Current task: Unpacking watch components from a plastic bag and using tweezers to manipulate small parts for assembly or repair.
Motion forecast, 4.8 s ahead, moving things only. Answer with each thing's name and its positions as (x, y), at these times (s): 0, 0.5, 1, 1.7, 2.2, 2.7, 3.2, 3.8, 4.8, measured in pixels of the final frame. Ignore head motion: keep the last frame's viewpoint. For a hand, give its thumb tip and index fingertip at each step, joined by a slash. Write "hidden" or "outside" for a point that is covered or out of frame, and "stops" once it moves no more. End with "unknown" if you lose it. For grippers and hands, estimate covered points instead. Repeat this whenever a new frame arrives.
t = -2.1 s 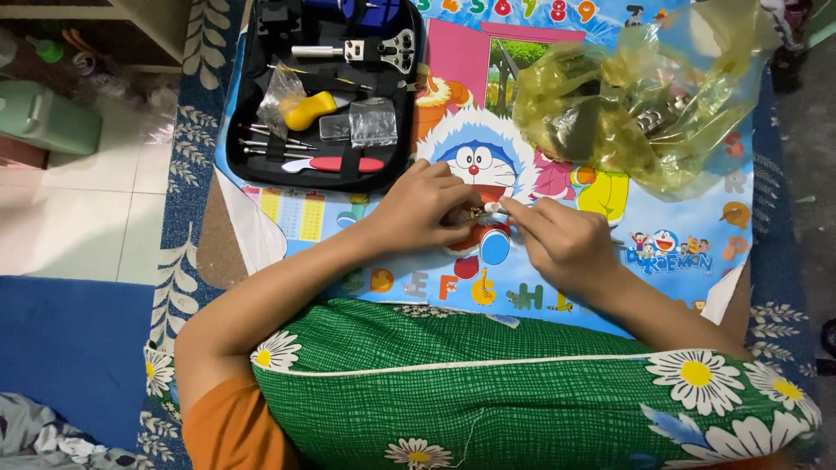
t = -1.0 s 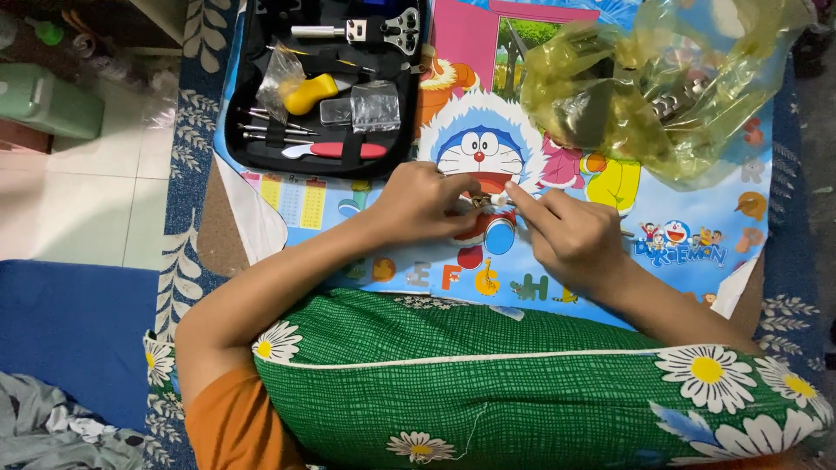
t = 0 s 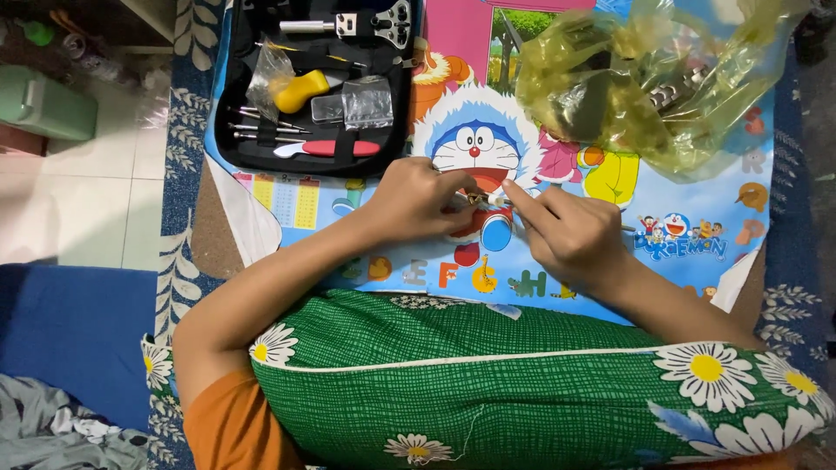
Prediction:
right hand: (524, 203)/(505, 183) (523, 200)/(506, 183) (529, 200)/(510, 182) (522, 200)/(508, 184) (524, 202)/(507, 184) (524, 203)/(505, 186) (527, 201)/(507, 183) (521, 201)/(507, 184) (521, 208)/(518, 209)

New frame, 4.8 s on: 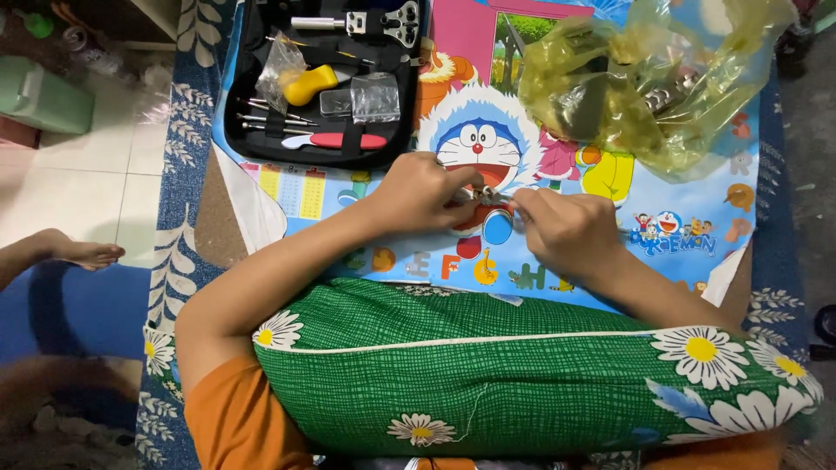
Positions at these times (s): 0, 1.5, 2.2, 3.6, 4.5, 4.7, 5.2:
small metal watchmaker's hammer: (503, 198) (522, 190) (509, 193) (503, 192) stops
left hand: (471, 201)/(474, 185) (468, 200)/(479, 183) (470, 200)/(486, 182) (471, 200)/(489, 179) (469, 199)/(485, 181) (469, 197)/(487, 180) (468, 201)/(482, 185)
right hand: (523, 201)/(520, 203) (534, 191)/(538, 197) (526, 197)/(523, 192) (530, 197)/(504, 182) stops

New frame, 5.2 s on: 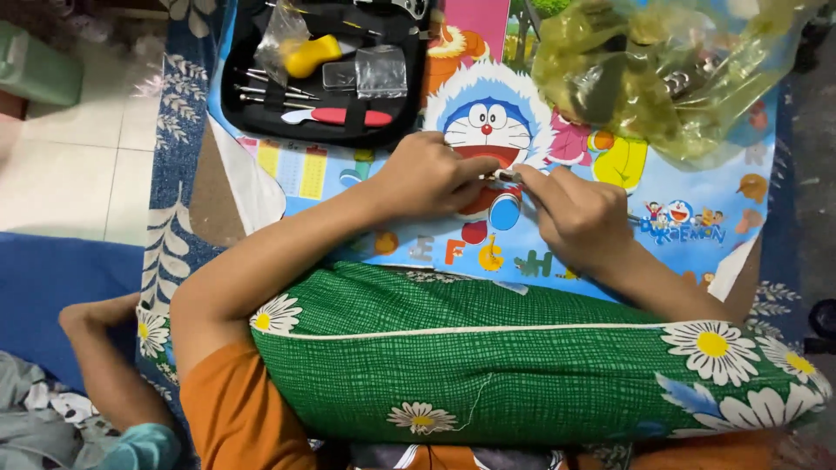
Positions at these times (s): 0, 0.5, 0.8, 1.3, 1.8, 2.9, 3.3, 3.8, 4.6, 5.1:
small metal watchmaker's hammer: (512, 178) (512, 175) (509, 176) (548, 166) (529, 174) (522, 176) (515, 177) (514, 180) (525, 170) (531, 165)
left hand: (478, 183)/(494, 166) (482, 184)/(498, 165) (483, 185)/(497, 164) (480, 171)/(509, 125) (479, 192)/(480, 183) (480, 188)/(481, 176) (480, 182)/(499, 163) (483, 171)/(488, 162) (481, 182)/(493, 140) (485, 179)/(487, 163)
right hand: (536, 181)/(517, 166) (532, 180)/(518, 164) (530, 183)/(516, 166) (553, 163)/(548, 142) (509, 202)/(516, 137) (512, 204)/(514, 145) (527, 181)/(528, 164) (525, 179)/(531, 171) (539, 170)/(545, 168) (543, 168)/(541, 167)

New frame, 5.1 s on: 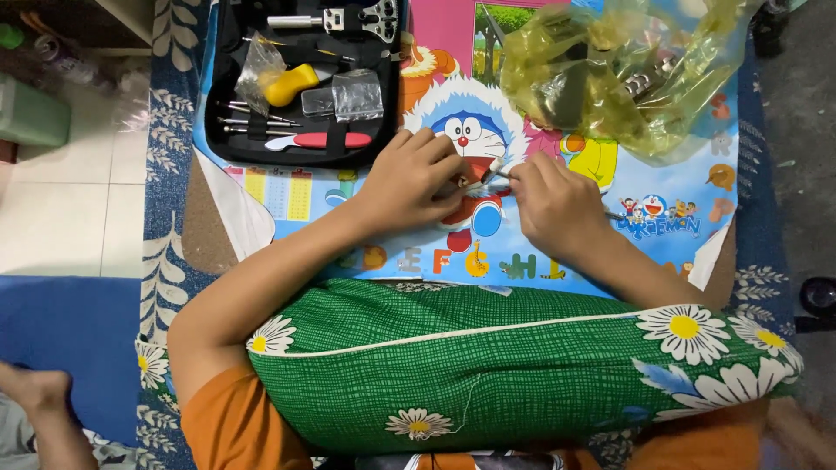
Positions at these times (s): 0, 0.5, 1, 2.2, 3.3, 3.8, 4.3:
small metal watchmaker's hammer: (504, 174) (497, 181) (501, 183) (497, 183) (491, 187) (491, 183) (497, 183)
right hand: (515, 176)/(514, 175) (501, 183)/(508, 178) (506, 180)/(511, 180) (509, 187)/(515, 193) (504, 185)/(507, 196) (504, 184)/(507, 196) (513, 183)/(514, 198)

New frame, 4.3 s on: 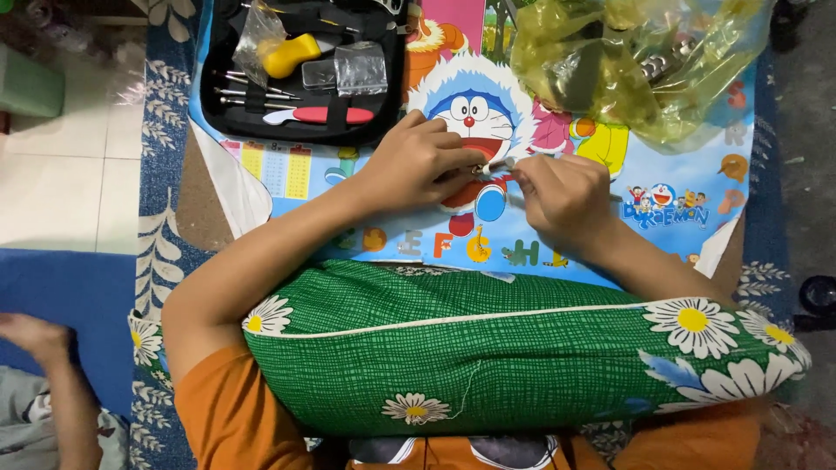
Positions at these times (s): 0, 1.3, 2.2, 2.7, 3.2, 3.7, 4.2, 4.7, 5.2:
small metal watchmaker's hammer: (504, 166) (503, 193) (494, 192) (488, 191) (513, 160) (517, 142) (509, 150) stops
small gold watch part: (477, 170) (480, 164) (480, 164) (480, 164) (480, 164) (481, 157) (483, 150) (480, 156) (479, 164)
left hand: (473, 176)/(482, 160) (59, 304)/outside (39, 298)/outside (86, 321)/(11, 283) unknown
right hand: (521, 167)/(521, 182) (513, 192)/(519, 203) (508, 185)/(509, 196) (505, 185)/(509, 196) (515, 158)/(522, 165) (527, 148)/(527, 152) (518, 154)/(522, 158) (516, 157)/(522, 159) (514, 160)/(521, 162)

